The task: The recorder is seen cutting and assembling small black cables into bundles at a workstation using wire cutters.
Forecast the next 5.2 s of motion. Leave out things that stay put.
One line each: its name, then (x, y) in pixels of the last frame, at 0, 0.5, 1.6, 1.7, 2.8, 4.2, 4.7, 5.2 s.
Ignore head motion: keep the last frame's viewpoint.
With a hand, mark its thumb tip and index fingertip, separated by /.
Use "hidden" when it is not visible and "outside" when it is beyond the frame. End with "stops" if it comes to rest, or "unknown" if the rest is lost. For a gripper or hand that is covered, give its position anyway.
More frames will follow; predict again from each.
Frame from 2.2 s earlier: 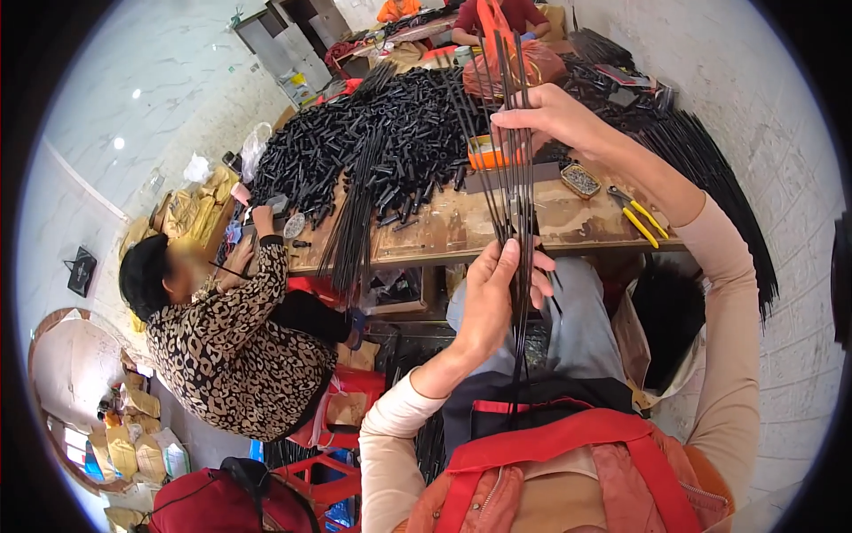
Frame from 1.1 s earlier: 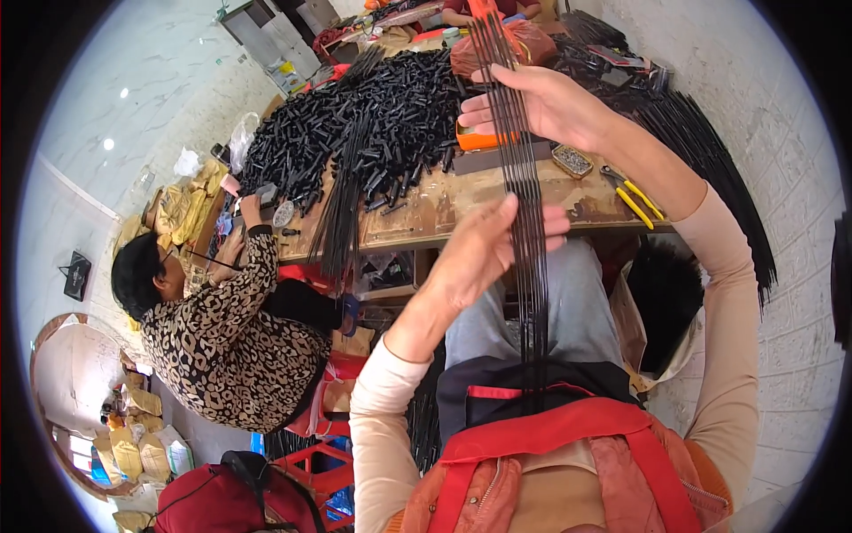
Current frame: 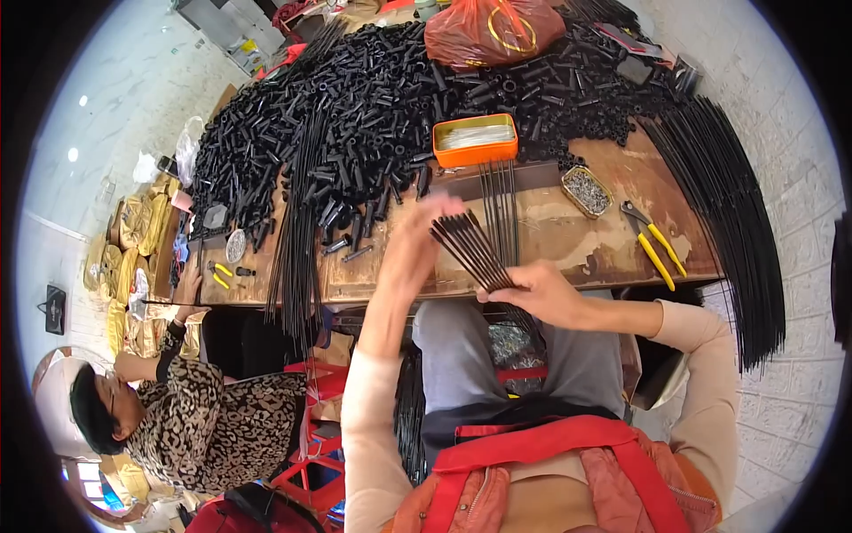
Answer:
bundle of thin black umbrella ribs: (503, 260) (499, 277) (500, 271) (502, 276) (506, 287) (504, 250) (512, 242) (508, 236)
thin silver wire: hidden hidden hidden (511, 185) (540, 248) (470, 272) (532, 343) (520, 316)
left hand: (447, 220)/(450, 199) (484, 299)/(492, 265) (513, 270)/(506, 220) (511, 263)/(507, 223) (513, 266)/(515, 234) (519, 309)/(524, 253) (501, 291)/(540, 254) (530, 300)/(542, 255)
right hand: (494, 296)/(485, 288) (498, 307)/(488, 291) (505, 149)/(493, 138) (543, 199)/(513, 177) (599, 260)/(580, 239) (540, 166)/(529, 157) (482, 133)/(484, 131) (482, 126)/(482, 124)

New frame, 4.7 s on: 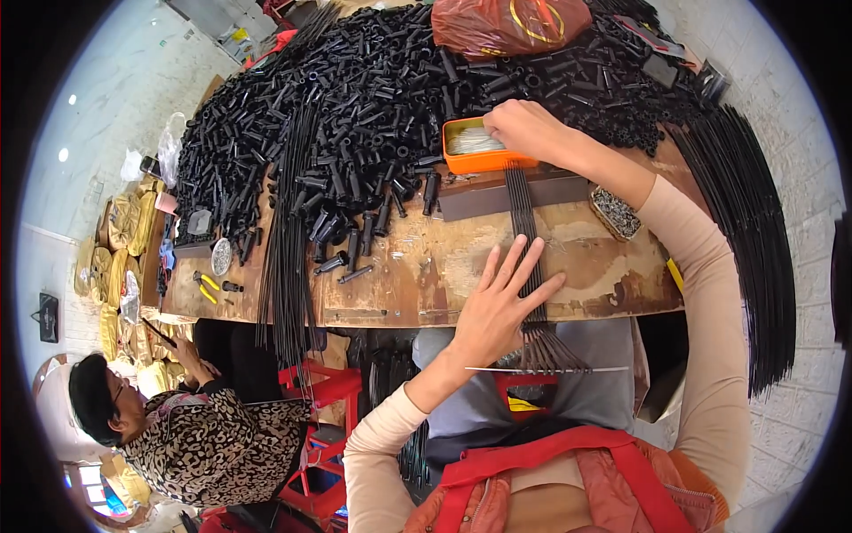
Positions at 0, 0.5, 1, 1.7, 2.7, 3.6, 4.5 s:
bundle of thin black umbrella ribs: (528, 260) (526, 254) (524, 259) (523, 258) hidden (528, 256) (528, 328)
thin silver wire: (547, 369) (535, 341) (523, 353) (528, 350) hidden (548, 351) (519, 479)
thin silver wire: hidden hidden (515, 168) (512, 168) (507, 167) (478, 132) (505, 178)
left hand: (515, 312)/(559, 275) (546, 324)/(561, 277) (529, 311)/(559, 272) (548, 324)/(557, 272) unknown
right hand: (496, 134)/(497, 131) (499, 128)/(499, 126) (558, 179)/(537, 165) (557, 180)/(535, 165) (533, 174)/(525, 162) (497, 132)/(495, 126) (564, 178)/(555, 171)

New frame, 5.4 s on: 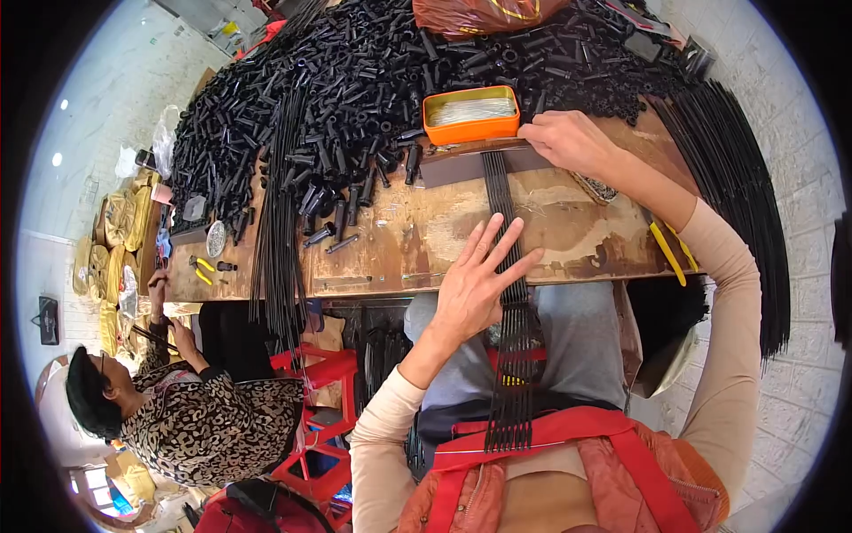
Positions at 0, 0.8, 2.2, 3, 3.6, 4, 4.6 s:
bundle of thin black umbrella ribs: hidden hidden hidden (513, 293) (514, 294) (507, 286) (632, 437)
thin silver wire: hidden hidden hidden (515, 428) (518, 425) (518, 393) hidden
thin silver wire: (490, 147) (487, 148) (487, 150) (482, 148) (480, 148) (475, 154) hidden
right hand: (536, 141)/(536, 137) (545, 149)/(522, 140) (535, 147)/(521, 139) (524, 140)/(524, 138) (514, 139)/(510, 137) (560, 342)/(504, 284) (739, 182)/(615, 165)

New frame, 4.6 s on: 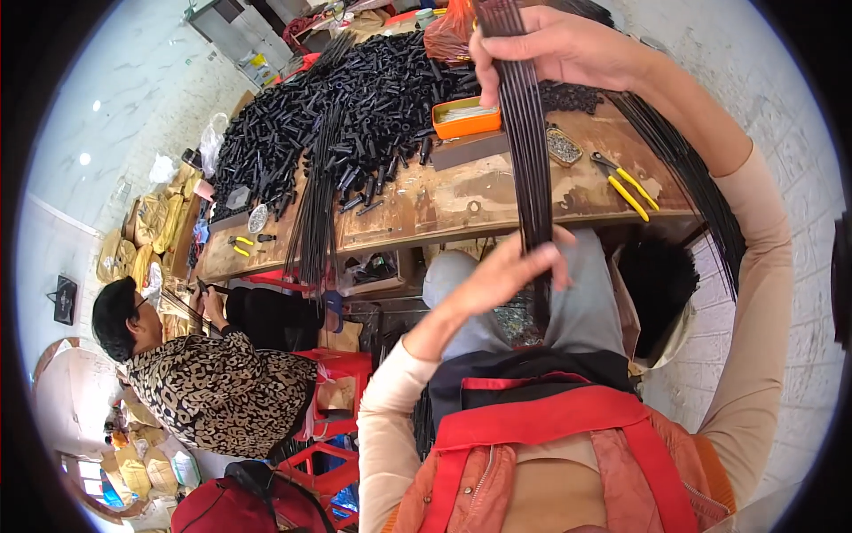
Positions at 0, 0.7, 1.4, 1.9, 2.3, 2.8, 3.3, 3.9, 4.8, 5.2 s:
bundle of thin black umbrella ribs: (530, 167) (567, 201) (524, 264) (507, 251) (505, 247) (505, 249) (507, 289) (508, 344) (512, 347) (513, 348)
thin silver wire: hidden hidden (518, 247) (497, 247) (495, 246) (494, 249) (489, 262) (482, 279) (488, 277) (489, 277)
thin silver wire: hidden hidden (518, 245) (495, 254) (494, 252) (491, 258) (488, 263) (486, 269) stops
black plastic runner tube: hidden hidden hidden hidden hidden (399, 125) (623, 277) (440, 271) (456, 277) (457, 277)
black plastic top cap: hidden hidden hidden hidden hidden (395, 130) (563, 298) (424, 279) (438, 305) (436, 305)
left hand: (542, 233)/(561, 258) (536, 203)/(529, 150) (502, 330)/(502, 332) (420, 144)/(404, 149) (413, 225)/(416, 204) (413, 147)/(412, 133) (612, 280)/(613, 253) (424, 253)/(429, 252) (452, 282)/(459, 277) (451, 284)/(444, 264)
right hand: (484, 43)/(466, 61) (547, 31)/(537, 71) (523, 287)/(520, 286) (496, 258)/(498, 264) (495, 256)/(498, 263) (495, 262)/(495, 267) (512, 280)/(498, 282) (491, 315)/(487, 314) stops

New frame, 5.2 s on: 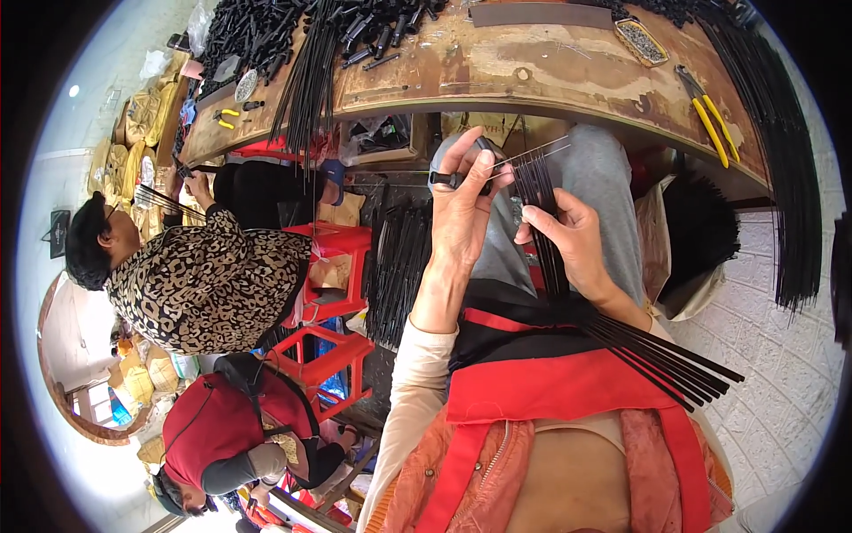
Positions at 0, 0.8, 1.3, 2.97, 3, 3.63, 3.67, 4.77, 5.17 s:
black plastic runner tube: (490, 151) (495, 153) (499, 158) (505, 165) (505, 165) (509, 161) (509, 160) (513, 177) (507, 172)
black plastic top cap: (457, 181) (461, 184) (459, 184) (481, 200) (482, 200) (484, 196) (485, 196) (499, 128) (494, 124)
left hand: (481, 158)/(474, 132) (486, 160)/(494, 143) (487, 160)/(496, 141) (479, 174)/(521, 167) (478, 174)/(521, 168) (496, 169)/(526, 164) (493, 168)/(524, 164) (467, 120)/(514, 124) (502, 141)/(490, 119)
right hand: (530, 209)/(526, 209) (531, 209)/(527, 208) (523, 210)/(523, 207) (532, 206)/(521, 200) (533, 205)/(521, 199) (533, 203)/(521, 199) (533, 202)/(521, 196) (533, 205)/(515, 188) (530, 197)/(511, 178)

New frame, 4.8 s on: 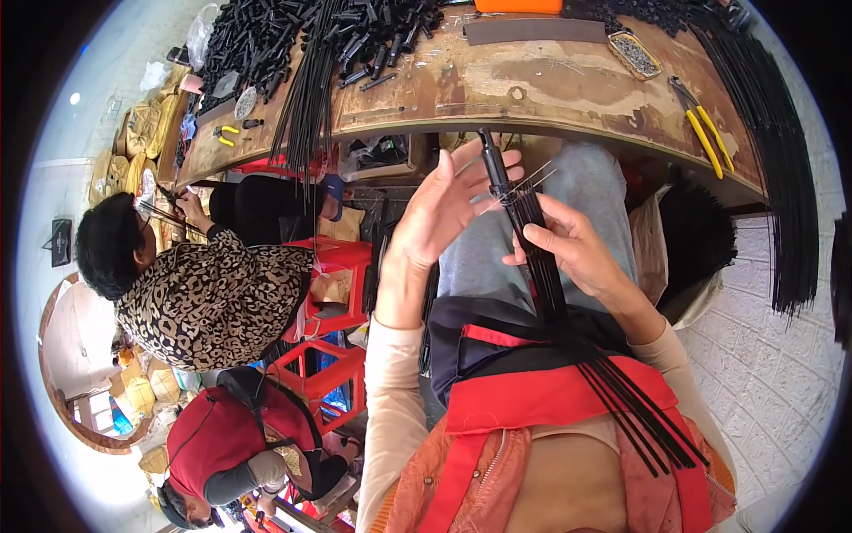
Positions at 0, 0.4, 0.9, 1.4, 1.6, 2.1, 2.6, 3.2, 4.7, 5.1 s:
bundle of thin black umbrella ribs: (543, 273) (538, 265) (537, 267) (538, 265) (536, 260) (533, 254) (535, 255) (535, 264) (555, 257) (552, 265)
thin silver wire: (530, 187) (523, 182) (521, 180) (523, 176) (521, 172) (514, 170) (525, 171) (527, 177) (540, 189) (537, 198)
thin silver wire: (523, 183) (512, 181) (510, 178) (512, 175) (508, 172) (512, 165) (521, 165) (524, 170) (538, 184) (535, 193)
black plastic runner tube: (507, 203) (502, 197) (500, 192) (502, 190) (501, 187) (498, 186) (508, 193) (506, 201) hidden hidden
black plastic top cap: (493, 159) (488, 151) (483, 146) (485, 149) (481, 149) (478, 148) (487, 151) (486, 156) (511, 177) (501, 190)
left hand: (461, 153)/(507, 152) (496, 169)/(485, 145) (490, 159)/(481, 143) (491, 164)/(480, 147) (483, 176)/(466, 138) (491, 187)/(458, 129) (497, 190)/(491, 160) (491, 197)/(480, 162) (536, 238)/(527, 188) (530, 245)/(521, 197)
right hand: (526, 230)/(509, 213) (523, 221)/(505, 203) (521, 217)/(504, 197) (522, 214)/(505, 195) (518, 212)/(501, 193) (516, 206)/(498, 189) (520, 212)/(502, 199) (521, 222)/(500, 205) (544, 243)/(538, 240) (546, 251)/(536, 244)

